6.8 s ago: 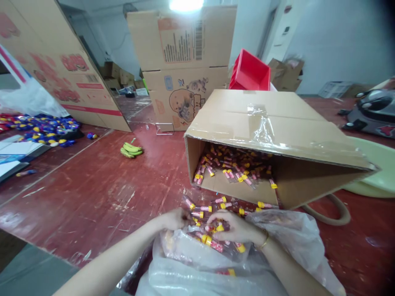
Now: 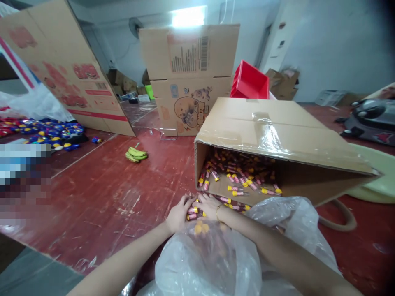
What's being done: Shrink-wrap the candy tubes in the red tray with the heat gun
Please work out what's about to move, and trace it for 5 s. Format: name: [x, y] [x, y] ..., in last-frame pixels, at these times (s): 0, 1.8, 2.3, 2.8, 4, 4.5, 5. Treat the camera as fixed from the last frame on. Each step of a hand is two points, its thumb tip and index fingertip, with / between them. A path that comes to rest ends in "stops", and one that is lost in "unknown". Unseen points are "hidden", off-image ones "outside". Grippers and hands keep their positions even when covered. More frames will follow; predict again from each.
large translucent plastic bag: [225, 255] [242, 259] [245, 264] [249, 270] [232, 267] [232, 267] [245, 269]
bunch of pink candy tubes with yellow caps: [197, 213] [254, 245] [240, 207] [240, 209] [225, 204] [260, 194] [266, 254]
left hand: [198, 221]/[196, 199] [269, 235]/[264, 224] unknown

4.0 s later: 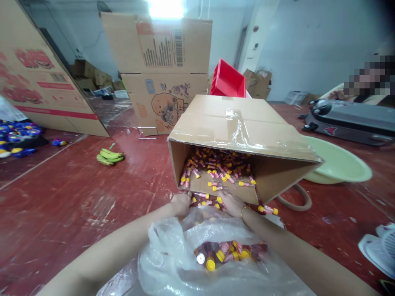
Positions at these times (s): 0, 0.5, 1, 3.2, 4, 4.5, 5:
large translucent plastic bag: [210, 261] [210, 261] [222, 261] [216, 250] [225, 255] [225, 247] [228, 245]
bunch of pink candy tubes with yellow caps: [206, 201] [234, 188] [235, 246] [242, 254] hidden hidden hidden
pink candy tube with yellow cap: hidden hidden hidden [270, 206] [265, 205] [303, 207] [345, 208]
left hand: [192, 207]/[190, 198] [183, 193]/[178, 191] [243, 258]/[235, 246] [198, 214]/[195, 217] [233, 266]/[248, 241] [239, 265]/[248, 234] [233, 256]/[247, 230]
right hand: [221, 206]/[217, 197] [234, 199]/[232, 192] [244, 229]/[234, 221] unknown

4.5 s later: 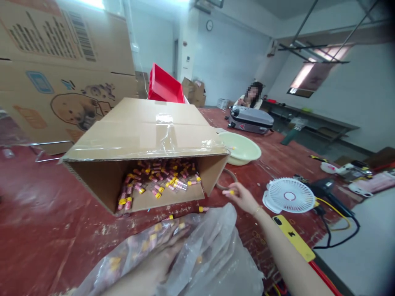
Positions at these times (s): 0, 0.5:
pink candy tube with yellow cap: [230, 192] [253, 182]
left hand: [187, 279]/[194, 238] [182, 271]/[193, 233]
right hand: [227, 191]/[227, 188] [249, 180]/[251, 177]

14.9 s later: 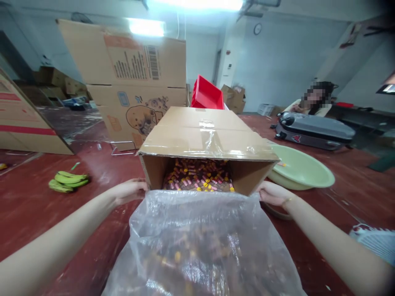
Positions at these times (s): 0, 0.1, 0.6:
large translucent plastic bag: [202, 245] [202, 245] [198, 265]
left hand: [152, 190]/[152, 187] [157, 188]/[158, 182] [155, 176]/[156, 181]

